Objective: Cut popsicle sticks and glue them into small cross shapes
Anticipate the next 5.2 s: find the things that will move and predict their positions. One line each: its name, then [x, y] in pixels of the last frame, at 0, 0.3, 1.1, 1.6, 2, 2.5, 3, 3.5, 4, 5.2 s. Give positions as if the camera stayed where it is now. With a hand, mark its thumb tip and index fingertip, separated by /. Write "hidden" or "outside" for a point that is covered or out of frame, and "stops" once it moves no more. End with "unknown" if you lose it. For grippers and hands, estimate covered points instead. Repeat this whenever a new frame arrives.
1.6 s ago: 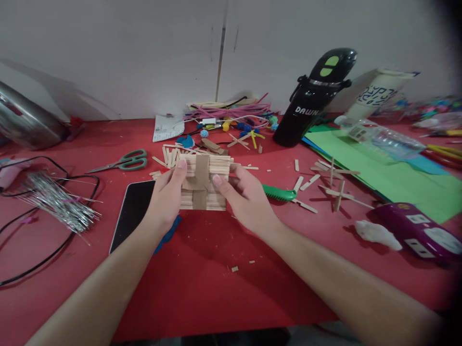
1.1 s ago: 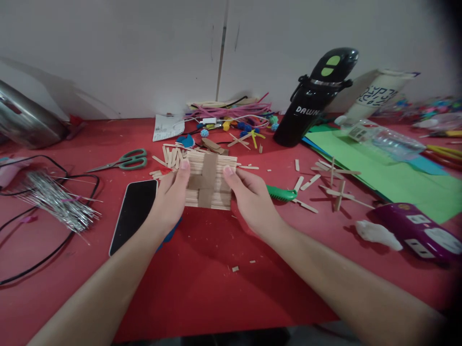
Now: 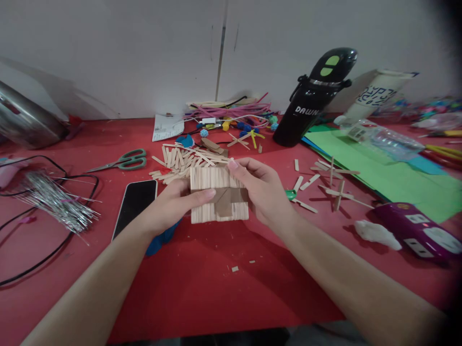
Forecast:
left hand: [216, 190]/[213, 190] [216, 179]/[214, 177] [223, 193]/[216, 183] [222, 189]/[215, 191] [224, 189]/[211, 197] [224, 190]/[210, 199] [220, 194]/[220, 185] [220, 193]/[218, 190] [218, 186]/[210, 187] [208, 182]/[202, 196]
right hand: [228, 160]/[228, 169] [228, 163]/[222, 174] [231, 161]/[225, 177] [227, 165]/[216, 183] [228, 163]/[226, 187] [228, 167]/[229, 181] [233, 163]/[228, 175] [231, 164]/[227, 179] [228, 163]/[224, 172] [222, 168]/[222, 173]

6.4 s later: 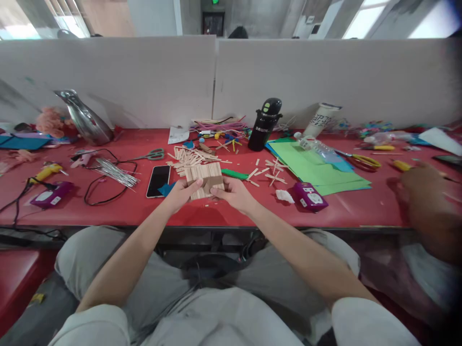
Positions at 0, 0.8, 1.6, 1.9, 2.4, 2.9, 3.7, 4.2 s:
paper-banded bundle of popsicle sticks: [205, 180] [220, 202] [228, 164] [230, 157] stops
left hand: [204, 181]/[205, 188] [216, 201]/[207, 207] [159, 171]/[164, 170] [159, 172]/[165, 174] [161, 173]/[165, 178] [165, 176]/[168, 181] [217, 192]/[212, 195] [203, 183]/[196, 193]
right hand: [209, 191]/[208, 184] [220, 198]/[216, 193] unknown

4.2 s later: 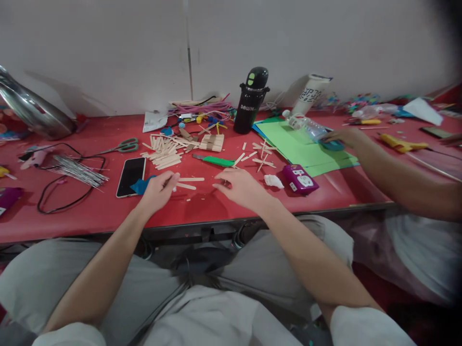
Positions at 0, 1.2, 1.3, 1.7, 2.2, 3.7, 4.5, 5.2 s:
green utility knife: [214, 161] [235, 165] [233, 167] [238, 174] [227, 180] [224, 193] [222, 189] [223, 189]
wooden popsicle stick: [191, 179] [197, 185] [198, 184] [197, 184] [193, 188] stops
wooden popsicle stick: [186, 185] hidden hidden hidden hidden [152, 194] stops
left hand: [179, 176]/[172, 188] [190, 182]/[178, 193] [191, 182]/[179, 193] [191, 183]/[179, 194] [194, 186]/[179, 194] [197, 195]/[190, 183] [203, 198]/[189, 185] [203, 197]/[189, 188]
right hand: [214, 185]/[213, 184] [233, 154]/[239, 149] [230, 155]/[234, 154] [213, 176]/[211, 178] [204, 181]/[203, 182] [201, 191]/[195, 188] [199, 186]/[195, 186] [199, 186]/[195, 186]

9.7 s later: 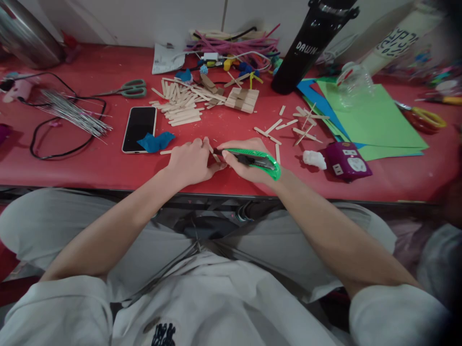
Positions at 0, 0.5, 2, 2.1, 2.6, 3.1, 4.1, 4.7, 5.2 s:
green utility knife: [249, 159] [249, 162] [266, 158] [264, 159] [266, 157] [263, 158] [277, 136] [266, 138] [269, 135]
left hand: [225, 163]/[208, 140] [226, 163]/[208, 139] [229, 162]/[205, 146] [226, 159]/[203, 149] [202, 155]/[200, 154] [206, 158]/[206, 158] [210, 167]/[216, 157] [216, 170]/[217, 152] [217, 171]/[218, 149]
right hand: [223, 152]/[219, 156] [224, 155]/[218, 157] [241, 146]/[233, 142] [239, 146]/[232, 143] [236, 146]/[230, 146] [235, 147]/[229, 145] [248, 129]/[244, 138] [236, 144]/[238, 150] [238, 142]/[246, 149]

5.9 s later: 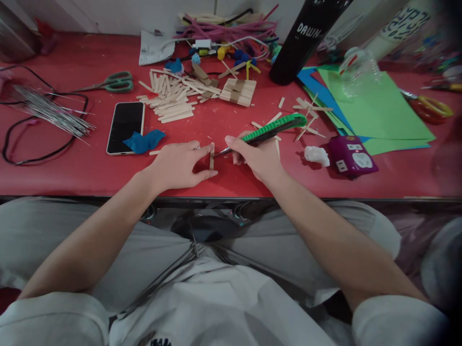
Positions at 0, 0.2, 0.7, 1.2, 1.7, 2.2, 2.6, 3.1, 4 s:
green utility knife: [263, 134] [263, 134] [263, 135] [252, 132] [249, 145] stops
popsicle stick cross: [311, 108] [311, 108] [311, 108] [311, 108] [311, 108] [315, 97] [312, 78] [247, 118] [239, 133]
left hand: [215, 172]/[212, 147] [215, 172]/[212, 146] [215, 172]/[212, 146] [214, 172]/[209, 146] [213, 170]/[209, 145] [213, 170]/[209, 145] [213, 168]/[209, 146] [230, 143]/[224, 157] [232, 147]/[226, 161]
right hand: [225, 136]/[235, 154] [224, 137]/[234, 153] [225, 138]/[233, 155] [224, 145]/[247, 156] [331, 100]/[327, 99] [313, 99]/[315, 97] [314, 82]/[315, 87] [265, 124]/[257, 123] [249, 144]/[245, 134]

